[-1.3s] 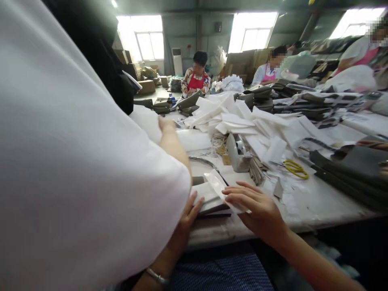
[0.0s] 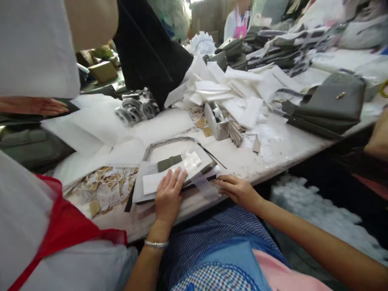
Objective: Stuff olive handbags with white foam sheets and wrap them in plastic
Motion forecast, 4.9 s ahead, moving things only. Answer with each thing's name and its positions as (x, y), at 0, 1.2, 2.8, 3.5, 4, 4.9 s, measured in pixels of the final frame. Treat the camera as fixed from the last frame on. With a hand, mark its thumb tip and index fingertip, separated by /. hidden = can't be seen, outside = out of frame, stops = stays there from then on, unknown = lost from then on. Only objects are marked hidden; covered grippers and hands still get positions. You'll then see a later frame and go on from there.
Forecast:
clear plastic wrapping strip: (203, 183) (193, 172) (180, 138) (198, 157) (201, 169) (200, 171)
gray roll of tape: hidden hidden hidden (237, 152) (251, 180) (267, 214)
left hand: (175, 192)/(185, 172) (176, 184)/(179, 163) (175, 184)/(186, 171) (181, 183)/(187, 169) (185, 187)/(195, 170) (194, 190)/(202, 173)
right hand: (222, 191)/(213, 185) (211, 172)/(209, 173) (182, 140)/(182, 140) (207, 162)/(192, 161) (209, 175)/(196, 172) (270, 210)/(265, 211)

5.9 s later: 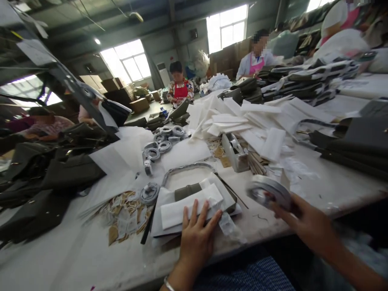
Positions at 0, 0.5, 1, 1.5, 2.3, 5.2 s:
left hand: (212, 230)/(220, 213) (214, 231)/(220, 212) (215, 231)/(219, 213) (214, 232)/(220, 214) (210, 230)/(221, 214) (226, 216)/(226, 204)
right hand: (270, 207)/(271, 202) (227, 227)/(213, 199) (200, 193)/(200, 187) (224, 210)/(214, 203) (238, 241)/(234, 240) (227, 212)/(219, 208)

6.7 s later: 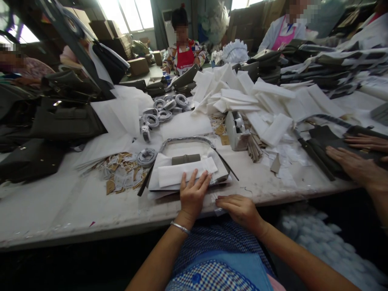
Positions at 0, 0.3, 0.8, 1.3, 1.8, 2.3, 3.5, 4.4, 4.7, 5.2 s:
clear plastic wrapping strip: (217, 202) (218, 208) (212, 180) (211, 175) (211, 173) (211, 175) (211, 175) (210, 174) stops
left hand: (208, 186)/(212, 175) (207, 186)/(212, 175) (206, 186)/(211, 177) (205, 183)/(208, 177) (205, 185)/(209, 175) (206, 186)/(210, 174) (202, 183)/(210, 175) (206, 184)/(208, 173) (204, 182)/(208, 174) (200, 183)/(209, 174)
right hand: (225, 205)/(216, 206) (226, 213)/(216, 214) (218, 180)/(211, 182) (208, 173)/(210, 172) (209, 164)/(210, 165) (236, 119)/(236, 124) (249, 145)/(252, 148) (211, 173)/(216, 176) (218, 135)/(221, 159) (337, 153)/(321, 140)

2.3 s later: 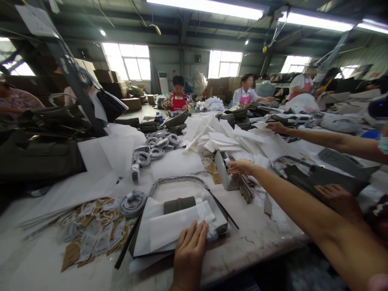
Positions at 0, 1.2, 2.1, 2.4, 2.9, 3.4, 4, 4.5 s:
left hand: (207, 241)/(209, 224) (201, 237)/(209, 225) (205, 237)/(207, 223) (203, 236)/(207, 224) (199, 237)/(208, 224) (204, 236)/(207, 224) stops
right hand: (226, 160)/(226, 164) (241, 186)/(243, 188) (215, 228)/(219, 230) (224, 191)/(228, 214) (318, 203)/(303, 192) outside (209, 224)/(210, 221) (207, 220)/(206, 217)

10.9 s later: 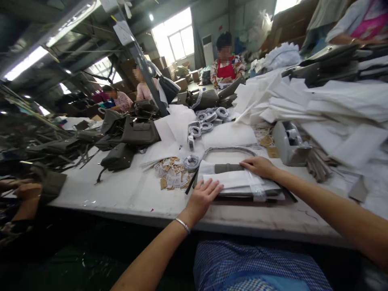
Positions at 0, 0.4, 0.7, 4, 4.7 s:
olive handbag with white foam padding: (236, 181) (236, 181) (236, 181) hidden (235, 157)
clear plastic wrapping strip: (258, 190) (258, 190) (258, 190) hidden (246, 144)
right hand: (242, 163)/(240, 166) (256, 191)/(256, 199) (257, 202)/(260, 202) (247, 214)/(236, 197) (242, 173)/(238, 167)

